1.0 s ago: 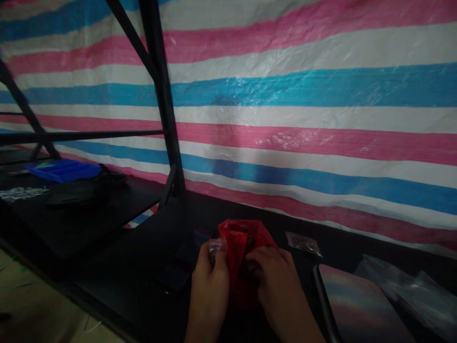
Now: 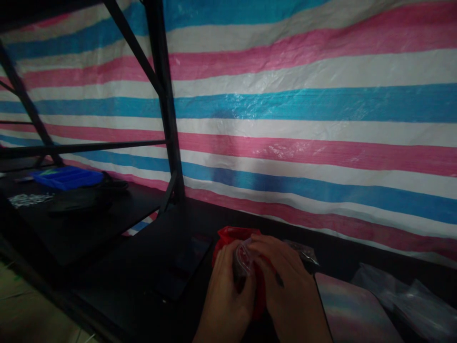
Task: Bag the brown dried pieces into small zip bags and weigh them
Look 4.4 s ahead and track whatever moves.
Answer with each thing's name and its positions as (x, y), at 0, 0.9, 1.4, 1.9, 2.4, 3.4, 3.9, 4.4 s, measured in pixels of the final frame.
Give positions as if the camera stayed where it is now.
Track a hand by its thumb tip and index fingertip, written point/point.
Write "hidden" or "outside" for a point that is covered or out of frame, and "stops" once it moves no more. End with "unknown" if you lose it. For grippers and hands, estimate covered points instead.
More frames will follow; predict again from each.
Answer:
small clear zip bag of brown pieces: (241, 260) (216, 261) (224, 264) (229, 266) (249, 263) (365, 324) stops
small clear plastic scoop cup: (250, 252) (242, 270) (255, 249) (244, 248) (245, 258) (246, 275) stops
left hand: (249, 263)/(246, 243) (231, 258)/(225, 249) (238, 256)/(236, 255) (241, 256)/(240, 252) (262, 269)/(246, 239) (310, 288)/(313, 270) (299, 287)/(308, 271) (298, 284)/(308, 272)
right hand: (266, 257)/(246, 250) (250, 279)/(233, 260) (258, 250)/(255, 238) (256, 255)/(239, 244) (260, 261)/(255, 265) (401, 290)/(389, 296) (402, 286)/(390, 289) (398, 286)/(381, 289)

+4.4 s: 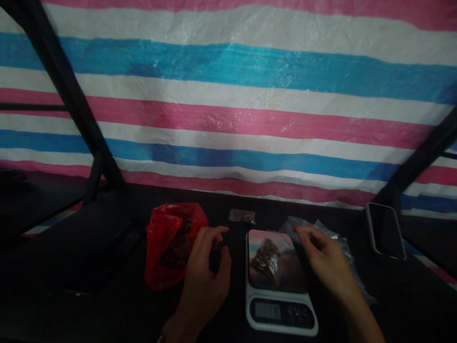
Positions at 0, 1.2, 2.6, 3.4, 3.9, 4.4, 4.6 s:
small clear zip bag of brown pieces: (267, 261) (187, 246) (187, 236) (221, 225) (246, 221) (249, 221) (266, 223)
red plastic bag of brown dried pieces: (175, 244) (175, 244) (175, 244) (184, 243) (184, 243) (182, 242) (176, 241)
left hand: (221, 244)/(229, 233) (184, 240)/(188, 228) (186, 229)/(195, 217) (161, 239)/(172, 229) (156, 231)/(166, 221) (159, 231)/(163, 220) (155, 225)/(157, 215)
right hand: (296, 228)/(290, 233) (180, 234)/(179, 231) (180, 221)/(190, 218) (226, 209)/(235, 203) (252, 203)/(259, 200) (255, 205)/(262, 199) (272, 207)/(277, 204)

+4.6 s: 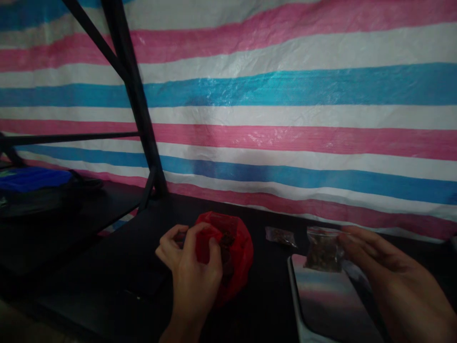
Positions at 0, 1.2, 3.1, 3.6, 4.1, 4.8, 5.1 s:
small clear zip bag of brown pieces: (324, 250) (337, 299) (244, 269) (233, 275) (256, 254) (333, 295) (333, 295)
left hand: (206, 238)/(207, 228) (258, 261)/(273, 266) (250, 279)/(234, 256) unknown
right hand: (336, 233)/(333, 227) (360, 258)/(349, 258) (224, 241)/(222, 242) (210, 249)/(213, 249) (246, 243)/(252, 233) (354, 265)/(345, 264) (377, 269)/(361, 265)

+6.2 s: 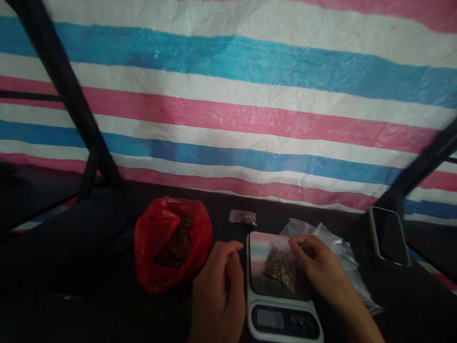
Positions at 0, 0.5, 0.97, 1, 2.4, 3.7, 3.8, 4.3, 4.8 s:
small clear zip bag of brown pieces: (281, 265) (205, 252) (111, 255) (112, 256) (128, 254) (151, 250) (139, 249) (138, 253) (208, 247)
small clear plastic scoop cup: (179, 245) (179, 245) (186, 243) (186, 244) (190, 242) (187, 228) (187, 233) (165, 250) (170, 250)
left hand: (234, 254)/(244, 249) (205, 250)/(196, 230) (113, 250)/(110, 234) (115, 251)/(114, 234) (133, 245)/(133, 230) (151, 247)/(154, 233) (143, 241)/(146, 233) (150, 250)/(130, 227) (204, 242)/(195, 221)
right hand: (288, 237)/(288, 245) (203, 226)/(199, 229) (186, 249)/(169, 238) (186, 249)/(168, 236) (194, 243)/(180, 235) (186, 234)/(176, 226) (188, 235)/(176, 229) (164, 253)/(154, 246) (219, 237)/(219, 244)

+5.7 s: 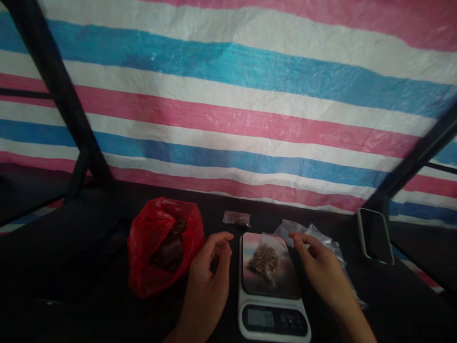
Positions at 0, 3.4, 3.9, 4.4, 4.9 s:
small clear zip bag of brown pieces: (266, 260) (173, 273) (176, 274) (176, 273) (188, 253)
right hand: (294, 236)/(287, 236) (159, 251)/(167, 250) (162, 254)/(164, 254) (165, 249)/(169, 248) (169, 240)/(179, 233)

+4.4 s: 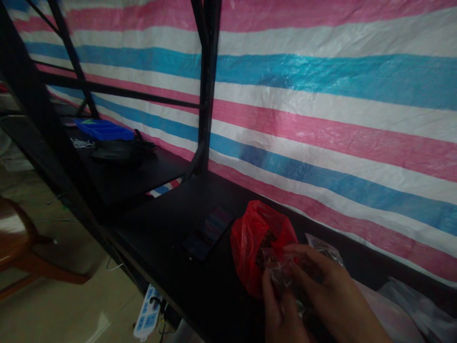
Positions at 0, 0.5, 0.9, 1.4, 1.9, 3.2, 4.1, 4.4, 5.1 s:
small clear zip bag of brown pieces: (287, 285) (301, 270) (366, 295) (394, 331) (394, 331) (336, 300) (318, 284) (312, 282) (312, 282)
right hand: (287, 258)/(277, 255) (312, 257)/(303, 248) (400, 291)/(388, 296) (449, 321)/(419, 312) (442, 314)/(410, 307) (377, 288)/(371, 286) (332, 269)/(332, 253) (328, 267)/(329, 252) (326, 263)/(331, 245)

